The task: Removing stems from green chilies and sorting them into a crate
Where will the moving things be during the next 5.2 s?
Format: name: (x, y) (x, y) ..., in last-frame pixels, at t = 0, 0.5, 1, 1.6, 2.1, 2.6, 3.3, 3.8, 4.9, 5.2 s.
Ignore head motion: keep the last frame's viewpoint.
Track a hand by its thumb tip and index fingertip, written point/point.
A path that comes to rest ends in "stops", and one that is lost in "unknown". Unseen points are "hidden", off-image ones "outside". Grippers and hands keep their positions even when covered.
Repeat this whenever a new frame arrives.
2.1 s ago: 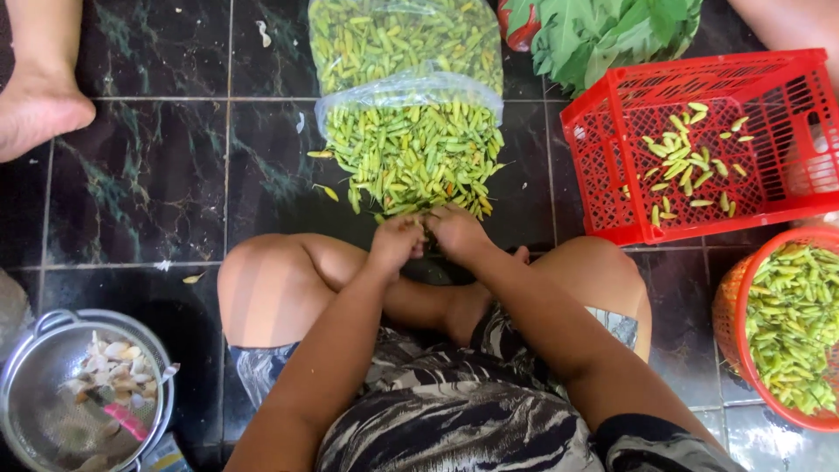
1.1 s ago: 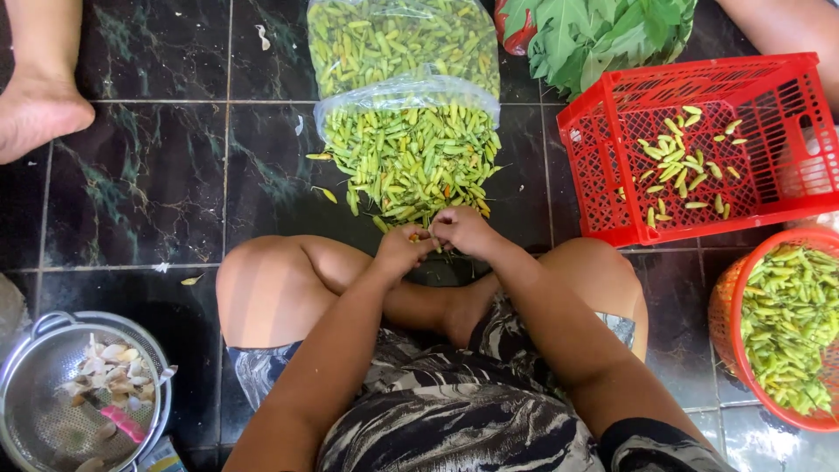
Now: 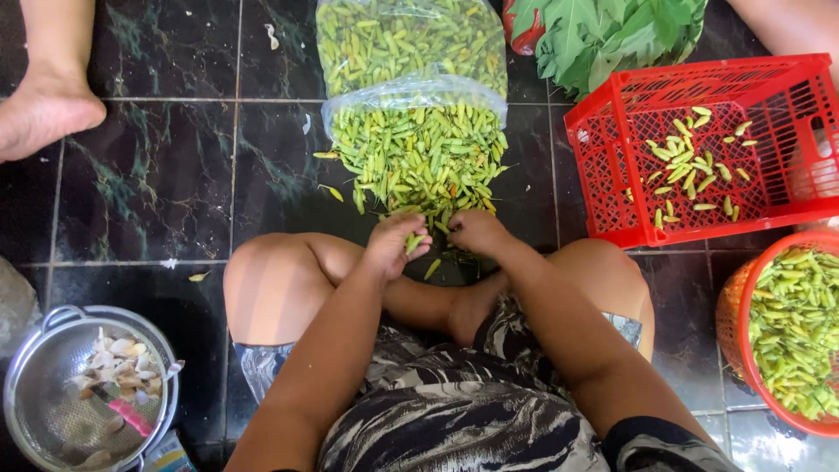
handful of green chilies: (414, 241) (427, 245) (410, 234) (400, 234) (420, 234) (414, 220) (422, 234) (404, 227) (373, 224) (375, 226)
green chili: (433, 267) (433, 267) (433, 267) (432, 246) (431, 226) hidden hidden hidden hidden hidden
left hand: (419, 217)/(417, 218) (441, 245)/(436, 247) (413, 209)/(421, 211) (393, 200)/(403, 208) (429, 214)/(423, 221) (423, 210)/(422, 216) (433, 231)/(427, 231) (420, 222)/(418, 224) (368, 191)/(370, 194) (370, 194)/(371, 196)
right hand: (450, 235)/(452, 229) (441, 223)/(443, 230) (443, 231)/(450, 231) (433, 267)/(427, 262) (430, 233)/(432, 220) (443, 236)/(452, 236) (441, 235)/(439, 235) (432, 219)/(438, 237) (438, 235)/(440, 237) (417, 220)/(425, 227)

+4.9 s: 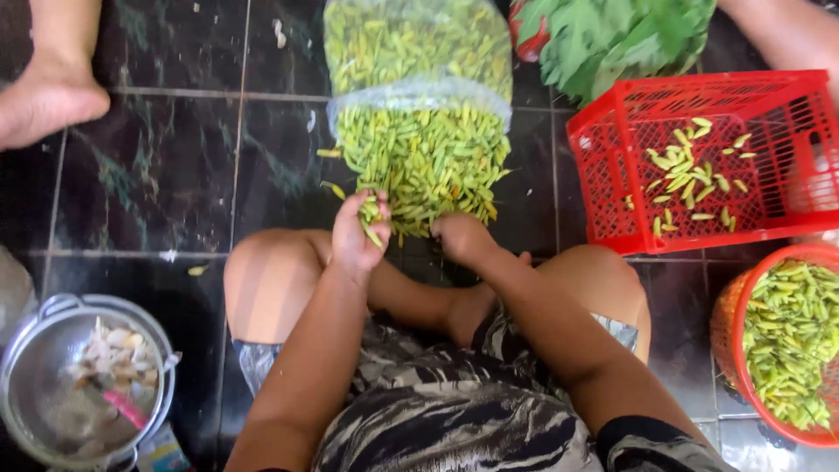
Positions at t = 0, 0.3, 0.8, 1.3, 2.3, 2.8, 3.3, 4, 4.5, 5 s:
handful of green chilies: (371, 220) (373, 222) (412, 221) (402, 221) (442, 235) (465, 243) (707, 164) (689, 171) (689, 171) hidden
left hand: (367, 187)/(369, 190) (369, 190)/(370, 193) (432, 232)/(423, 222) (410, 202)/(411, 204) (471, 232)/(471, 196) (471, 241)/(488, 215) (415, 219)/(429, 209) (414, 218)/(414, 214) (423, 222)/(425, 216) (416, 242)/(422, 251)
right hand: (436, 234)/(437, 236) (414, 218)/(423, 226) (427, 212)/(426, 222) (446, 199)/(438, 211) (435, 218)/(426, 218) (440, 217)/(439, 220) (757, 136)/(722, 138) (478, 181)/(487, 165) (531, 128)/(530, 123) outside

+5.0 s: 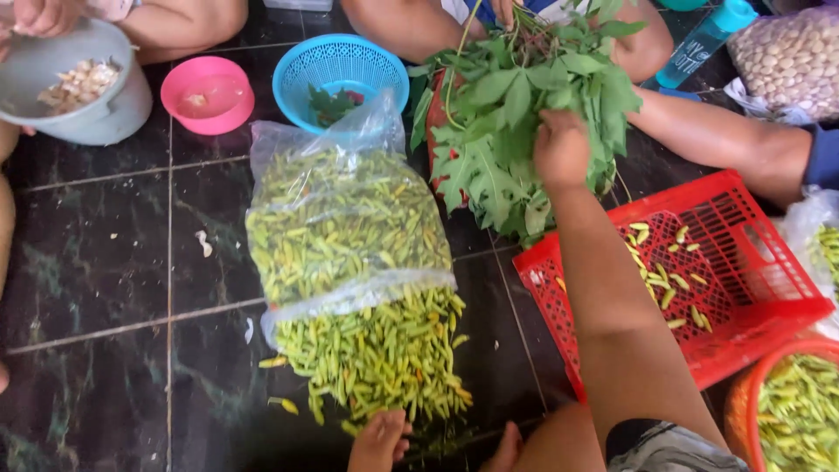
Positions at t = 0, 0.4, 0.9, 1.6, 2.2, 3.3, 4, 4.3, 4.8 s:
leafy cassava sprig: hidden hidden (536, 103) (517, 119) (541, 120) (545, 184) (472, 278) (474, 306) (467, 316)
left hand: (394, 415)/(404, 419) (397, 433)/(403, 423) (398, 434)/(406, 433) (403, 435)/(409, 434) (402, 430)/(406, 426) (415, 383)/(412, 361) (468, 231)/(466, 219) (486, 265)/(474, 230) (469, 250)/(468, 243)
right hand: (545, 130)/(542, 113) (544, 56)/(562, 29) (555, 85)/(560, 81) (531, 90)/(527, 76) (575, 68)/(575, 68) (595, 160)/(582, 151) (511, 249)/(508, 236) (491, 250)/(490, 239) (474, 271)/(473, 254)

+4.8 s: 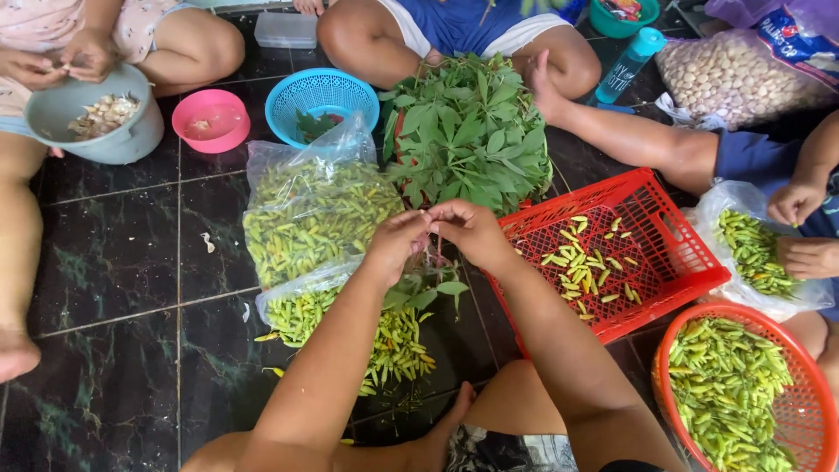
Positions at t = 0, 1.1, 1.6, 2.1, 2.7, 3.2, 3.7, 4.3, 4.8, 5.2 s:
leafy cassava sprig: (427, 269) (417, 241) (417, 244) (417, 255) (409, 263) (409, 263) (417, 262) (457, 216) (517, 120) hidden
leafy cassava sprig: hidden (455, 289) (455, 289) (455, 289) (455, 289) (455, 289) (455, 289) (455, 289) (455, 289) (437, 222)
left hand: (427, 216)/(429, 214) (410, 214)/(411, 204) (411, 216)/(409, 206) (390, 207)/(394, 198) (412, 236)/(418, 233) (408, 235)/(412, 228) (421, 235)/(423, 232) (419, 254)/(414, 239) (267, 392)/(259, 375) (389, 347)/(415, 359)
right hand: (430, 229)/(429, 216) (422, 215)/(421, 210) (423, 215)/(420, 211) (421, 223)/(413, 222) (423, 219)/(421, 219) (421, 215)/(417, 215) (426, 219)/(422, 220) (476, 175)/(467, 172) (528, 51)/(527, 42) (442, 227)/(446, 218)

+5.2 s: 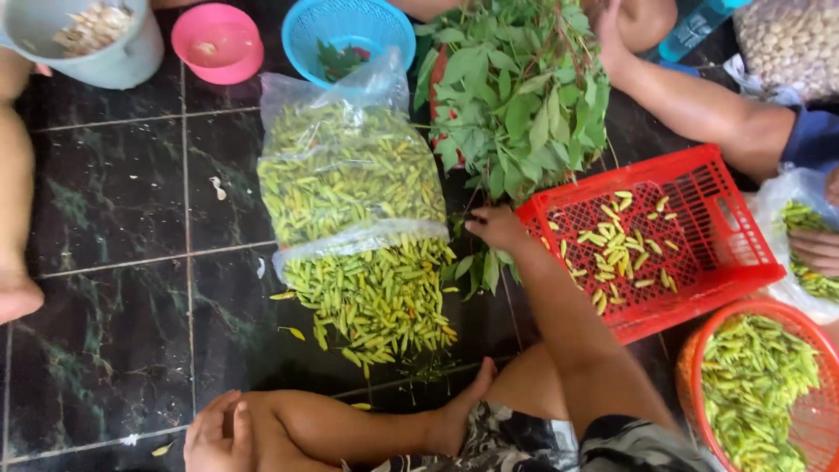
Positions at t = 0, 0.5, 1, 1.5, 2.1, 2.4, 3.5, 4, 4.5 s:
leafy cassava sprig: (485, 256) (440, 265) (283, 157) hidden hidden hidden hidden hidden hidden
small bunch of green chilies: hidden hidden hidden hidden (341, 366) (354, 381) (327, 367) (361, 376) (333, 360)
left hand: (410, 372)/(436, 383) (475, 383)/(505, 405) (214, 422)/(215, 417) (204, 404)/(208, 404) (349, 379)/(349, 374) (361, 388)/(358, 381) (342, 364)/(344, 360) (372, 374)/(366, 364) (348, 366)/(349, 357)
right hand: (470, 223)/(475, 211) (473, 240)/(469, 233) (515, 50)/(513, 52) (354, 258)/(365, 244) (346, 376)/(350, 366) (356, 387)/(360, 379) (389, 302)/(385, 295) (373, 356)/(377, 364) (381, 313)/(387, 307)

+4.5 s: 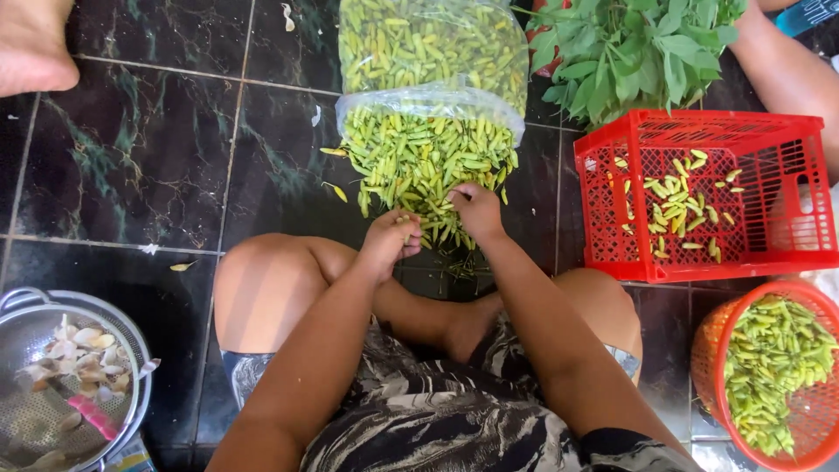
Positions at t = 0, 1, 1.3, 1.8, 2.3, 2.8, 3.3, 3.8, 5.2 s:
small bunch of green chilies: (406, 220) (407, 228) (420, 231) (419, 240) (401, 233) (411, 232) (407, 242) (395, 221) (412, 232)
left hand: (422, 229)/(419, 222) (415, 214)/(420, 212) (437, 242)/(430, 233) (429, 250)/(420, 250) (413, 209)/(410, 216) (434, 244)/(425, 238) (422, 223)/(424, 222) (418, 218)/(412, 221) (433, 231)/(430, 225)
right hand: (454, 193)/(456, 191) (460, 229)/(463, 225) (456, 221)/(456, 226) (442, 233)/(447, 239) (447, 233)/(449, 234) (432, 230)/(432, 231) (454, 233)/(455, 230) (451, 235)/(457, 224) (426, 249)/(430, 255)

